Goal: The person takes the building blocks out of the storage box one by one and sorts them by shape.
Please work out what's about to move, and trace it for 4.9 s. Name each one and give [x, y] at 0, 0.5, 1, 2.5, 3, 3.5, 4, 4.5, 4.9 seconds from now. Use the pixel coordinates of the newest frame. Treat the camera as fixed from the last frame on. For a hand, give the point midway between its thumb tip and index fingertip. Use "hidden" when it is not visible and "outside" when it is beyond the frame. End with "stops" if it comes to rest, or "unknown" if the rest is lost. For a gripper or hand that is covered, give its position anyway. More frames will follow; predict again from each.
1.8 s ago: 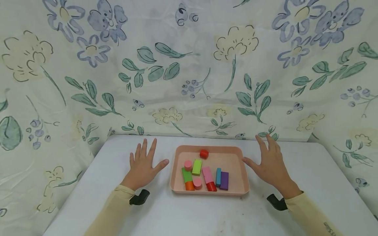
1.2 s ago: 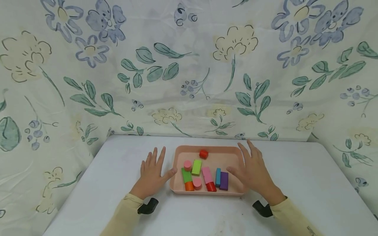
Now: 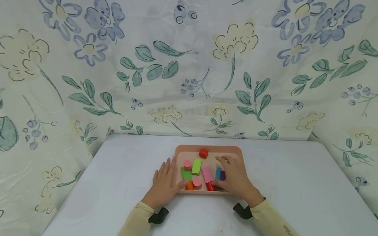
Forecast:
blue rectangular block: [218, 174] [218, 174] [218, 176] [233, 162] [239, 157] [245, 155] [249, 155] [250, 156] [250, 158]
right hand: [204, 169] [203, 172] [205, 175] [222, 160] [230, 156] [236, 154] [240, 153] [241, 156] [241, 158]

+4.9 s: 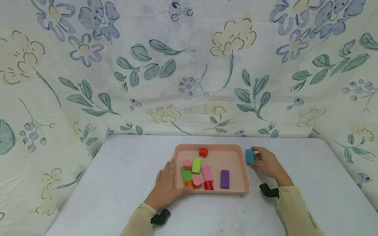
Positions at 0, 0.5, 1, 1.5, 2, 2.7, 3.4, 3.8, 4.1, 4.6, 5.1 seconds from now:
right hand: [241, 155] [242, 156] [241, 157] [238, 152] [229, 154] [217, 163] [212, 171] [211, 176] [210, 178] [210, 179] [210, 176]

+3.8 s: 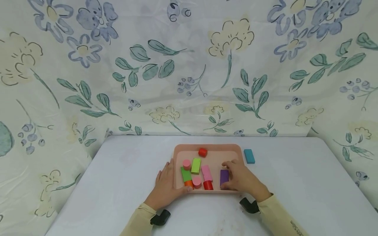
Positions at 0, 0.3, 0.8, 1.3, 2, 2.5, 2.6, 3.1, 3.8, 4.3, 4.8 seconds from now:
purple rectangular block: [224, 178] [225, 178] [224, 178] [224, 175] [230, 167] [235, 162] [236, 161] [241, 158] [250, 154] [254, 154] [258, 154]
right hand: [210, 175] [210, 178] [210, 179] [209, 176] [216, 167] [221, 162] [223, 160] [228, 157] [236, 153] [240, 154] [244, 153]

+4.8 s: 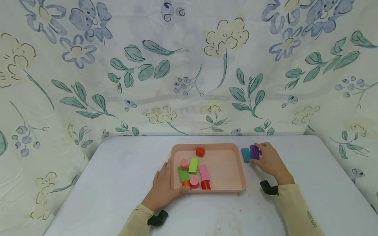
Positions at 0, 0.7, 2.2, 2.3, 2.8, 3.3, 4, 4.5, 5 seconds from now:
right hand: [242, 152] [245, 153] [245, 155] [245, 154] [243, 149] [234, 147] [217, 152] [206, 158] [199, 165]

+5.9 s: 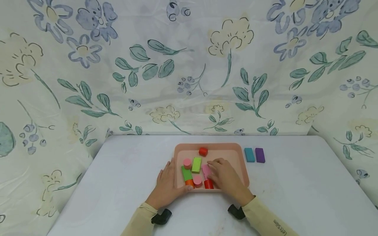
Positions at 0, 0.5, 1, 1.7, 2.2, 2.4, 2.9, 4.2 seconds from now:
pink rectangular block: [207, 171] [207, 171] [209, 171] [211, 170] [211, 170] [212, 170] [215, 167] [234, 154]
right hand: [198, 169] [196, 169] [197, 171] [199, 170] [199, 170] [200, 169] [204, 166] [222, 154]

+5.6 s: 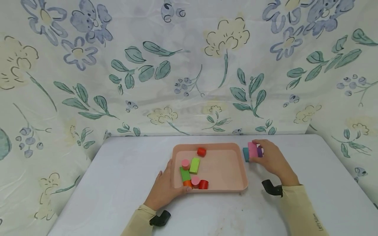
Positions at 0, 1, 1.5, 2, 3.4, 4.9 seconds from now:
pink rectangular block: [253, 150] [266, 151] [268, 153] stops
right hand: [240, 150] [253, 151] [255, 153] [256, 154] [256, 155] [231, 151]

